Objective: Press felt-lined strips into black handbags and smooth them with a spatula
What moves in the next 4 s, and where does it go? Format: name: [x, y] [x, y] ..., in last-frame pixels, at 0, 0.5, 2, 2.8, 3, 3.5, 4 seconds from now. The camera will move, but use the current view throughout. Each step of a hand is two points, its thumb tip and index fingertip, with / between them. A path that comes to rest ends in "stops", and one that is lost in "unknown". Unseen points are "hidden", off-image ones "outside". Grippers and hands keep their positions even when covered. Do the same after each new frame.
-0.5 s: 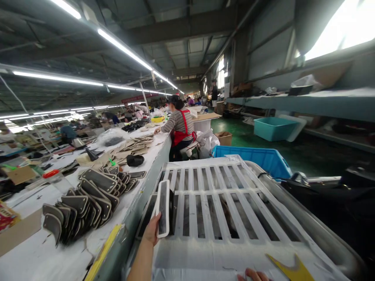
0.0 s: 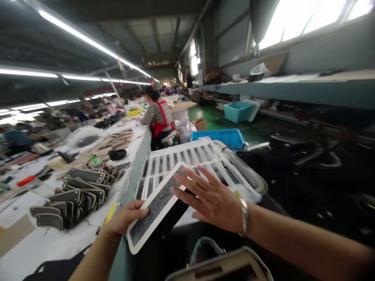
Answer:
black handbag with beige lining: [220, 269] outside outside outside outside outside outside
white-edged gray felt strip: [161, 206] [197, 241] [212, 276] outside outside outside outside
left hand: [152, 224]/[158, 224] outside outside outside outside outside outside
right hand: [193, 204]/[176, 188] [241, 272]/[221, 229] outside/[217, 254] outside/[213, 280] outside outside/[212, 276] outside/[217, 274]

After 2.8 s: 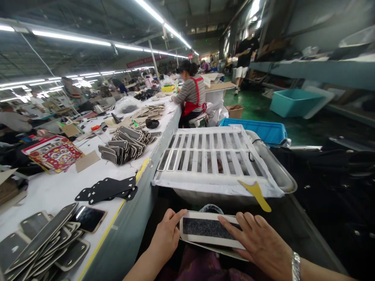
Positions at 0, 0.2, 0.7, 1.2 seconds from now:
black handbag with beige lining: [212, 240] [213, 239] [211, 237] [208, 230]
left hand: [174, 227]/[186, 211] [177, 230]/[191, 220] [175, 226]/[188, 224] [220, 235]/[222, 235]
right hand: [240, 242]/[220, 216] [239, 251]/[221, 220] [233, 249]/[219, 217] [235, 251]/[223, 217]

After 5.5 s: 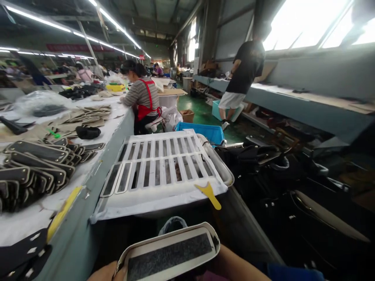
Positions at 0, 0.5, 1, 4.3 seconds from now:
black handbag with beige lining: hidden [166, 261] [176, 255] [171, 257]
white-edged gray felt strip: hidden [167, 258] [176, 251] [172, 253]

